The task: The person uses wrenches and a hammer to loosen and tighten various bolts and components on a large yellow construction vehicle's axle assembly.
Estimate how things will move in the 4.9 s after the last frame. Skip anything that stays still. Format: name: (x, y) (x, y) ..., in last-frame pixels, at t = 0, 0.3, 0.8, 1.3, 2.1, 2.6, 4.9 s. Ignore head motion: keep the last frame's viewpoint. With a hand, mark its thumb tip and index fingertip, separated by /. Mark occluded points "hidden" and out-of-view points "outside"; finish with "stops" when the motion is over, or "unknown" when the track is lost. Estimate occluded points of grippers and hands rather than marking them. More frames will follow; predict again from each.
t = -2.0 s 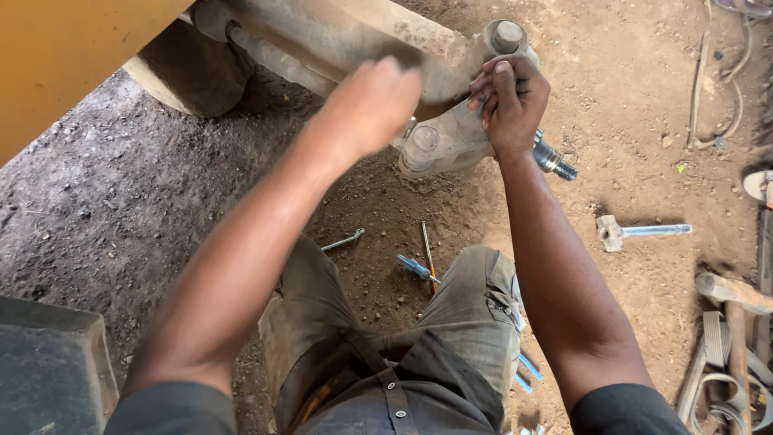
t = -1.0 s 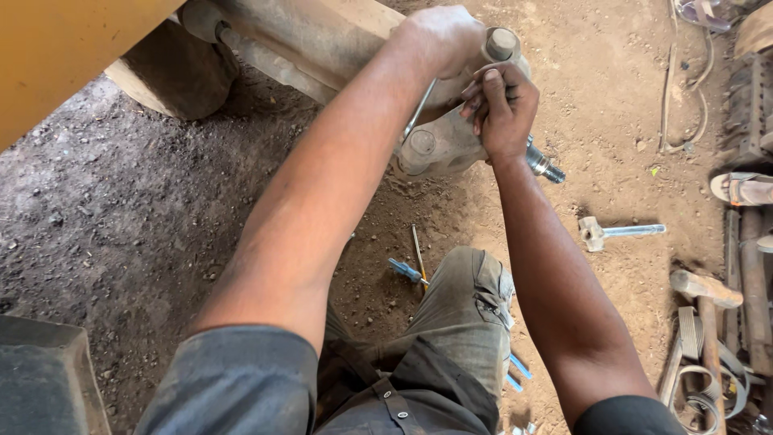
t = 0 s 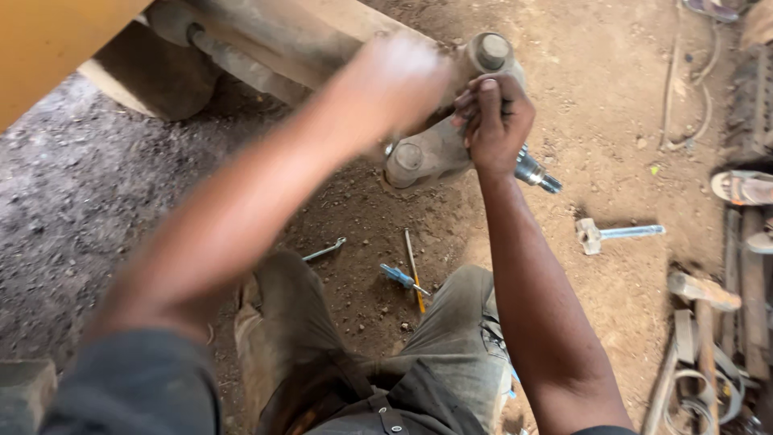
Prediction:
silver open-ended wrench: (396, 137) (366, 185) (348, 199) (361, 144) (384, 145) (394, 135) (307, 270)
left hand: (428, 78)/(416, 86) (367, 206)/(362, 206) (345, 226)/(342, 225) (351, 144)/(348, 144) (387, 110)/(389, 109) (407, 101)/(409, 97) (344, 304)/(332, 292)
right hand: (492, 77)/(471, 86) (488, 81)/(468, 90) (487, 81)/(468, 92) (491, 82)/(473, 93) (485, 85)/(468, 94) (484, 84)/(466, 95) (467, 273)/(468, 257)

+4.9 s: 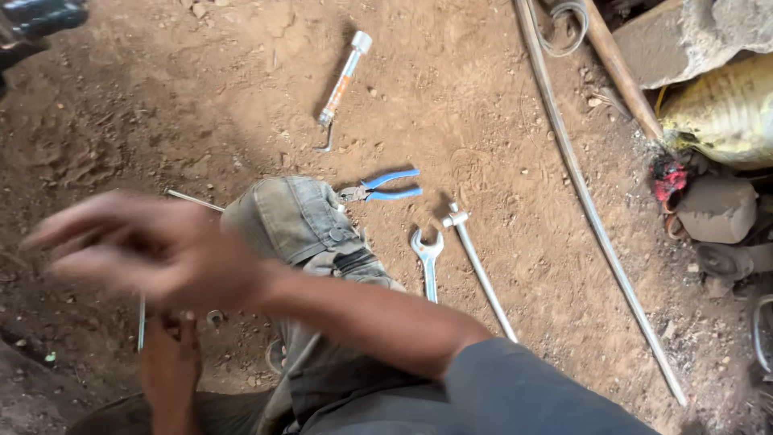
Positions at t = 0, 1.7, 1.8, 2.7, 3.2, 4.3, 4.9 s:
silver open-ended wrench: (141, 321) (194, 296) stops
small sledgehammer with chrome handle: hidden outside (333, 18) (123, 287) outside outside outside
right hand: (85, 279)/(62, 261) (296, 19)/outside (280, 37)/outside outside outside outside outside

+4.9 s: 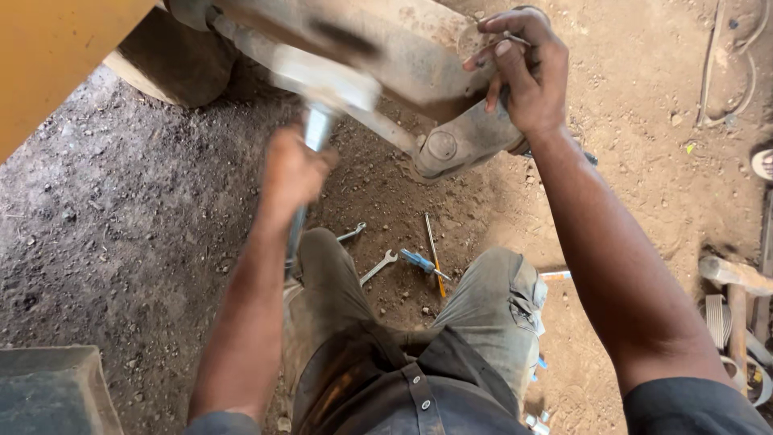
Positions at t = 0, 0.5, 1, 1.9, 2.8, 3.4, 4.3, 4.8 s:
small sledgehammer with chrome handle: (313, 145) (365, 136) (369, 184) (272, 150) (366, 161) (371, 143) (281, 152) (283, 126)
left hand: (321, 160)/(320, 147) (369, 156)/(360, 130) (381, 194)/(369, 171) (295, 155)/(292, 140) (368, 177)/(358, 152) (366, 170)/(364, 148) (307, 159)/(302, 162) (310, 130)/(311, 128)

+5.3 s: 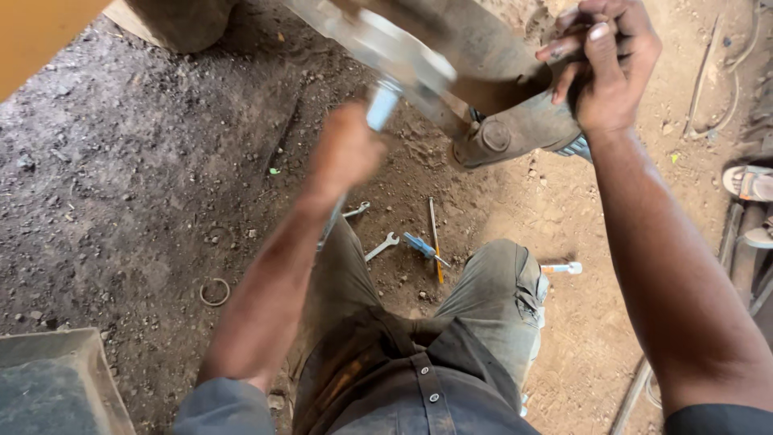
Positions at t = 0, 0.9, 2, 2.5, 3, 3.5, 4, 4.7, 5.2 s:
silver open-ended wrench: (379, 249) (379, 249) (379, 249) (395, 230) (391, 247) (410, 225) (491, 176) (508, 168) hidden
small sledgehammer with chrome handle: (376, 121) (408, 169) (241, 236) (232, 254) stops
left hand: (388, 140)/(380, 117) (425, 185)/(423, 167) (262, 237)/(239, 224) (378, 237)/(377, 238) (375, 253)/(371, 255) (402, 239)/(396, 226) (436, 186)/(437, 167) (446, 183)/(447, 161) (495, 132)/(491, 145)
right hand: (605, 17)/(584, 17) (614, 18)/(591, 20) (596, 71)/(585, 95) unknown

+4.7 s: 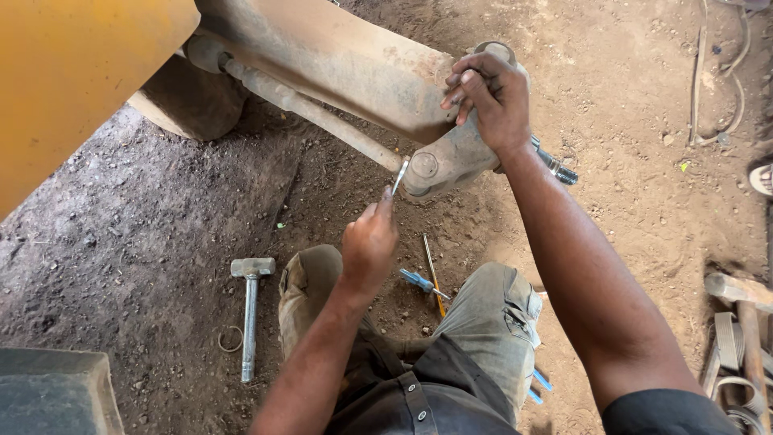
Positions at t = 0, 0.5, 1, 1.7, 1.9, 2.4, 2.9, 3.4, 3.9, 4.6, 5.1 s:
silver open-ended wrench: (397, 181) hidden hidden hidden (415, 147) (406, 142) (394, 134) (391, 194) (413, 143) (411, 145) (409, 128)
left hand: (391, 209)/(389, 190) (412, 159)/(415, 170) (434, 132)/(431, 151) (455, 65)/(446, 39) (475, 33)/outside (441, 91)/(435, 94) (378, 128)/(376, 115) (388, 210)/(388, 208) (437, 121)/(413, 83) (423, 88)/(426, 80) (417, 65)/(420, 74)
right hand: (471, 72)/(455, 74) (467, 74)/(453, 75) (480, 70)/(461, 74) (482, 74)/(464, 77) (484, 76)/(467, 81) (492, 65)/(470, 76) (497, 65)/(473, 81) (489, 65)/(470, 79) (494, 68)/(472, 81) (498, 61)/(476, 78) (496, 59)/(476, 76)

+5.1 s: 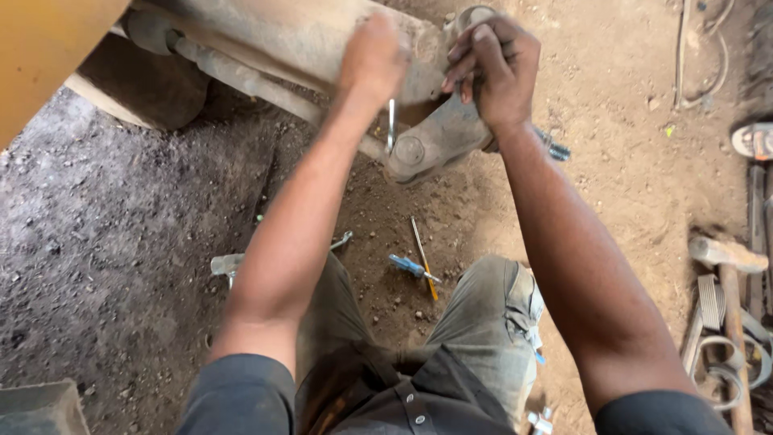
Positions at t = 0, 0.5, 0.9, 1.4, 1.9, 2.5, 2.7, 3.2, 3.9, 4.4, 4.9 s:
silver open-ended wrench: (391, 117) (357, 165) (367, 185) (376, 199) (381, 193) (386, 161) (395, 151) (396, 130) (369, 133) (382, 185) (376, 194)
left hand: (398, 44)/(402, 53) (347, 161)/(350, 149) (367, 198)/(366, 191) (377, 220)/(376, 214) (378, 222)/(382, 210) (385, 157)/(376, 120) (434, 9)/outside (404, 61)/(402, 42) (351, 128)/(349, 108) (376, 208)/(370, 200) (382, 212)/(383, 167)
right hand: (487, 36)/(464, 57) (483, 41)/(464, 58) (478, 45)/(460, 63) (476, 43)/(460, 60) (476, 44)/(459, 61) (485, 53)/(465, 67) (490, 54)/(464, 66) (494, 44)/(471, 60) stops

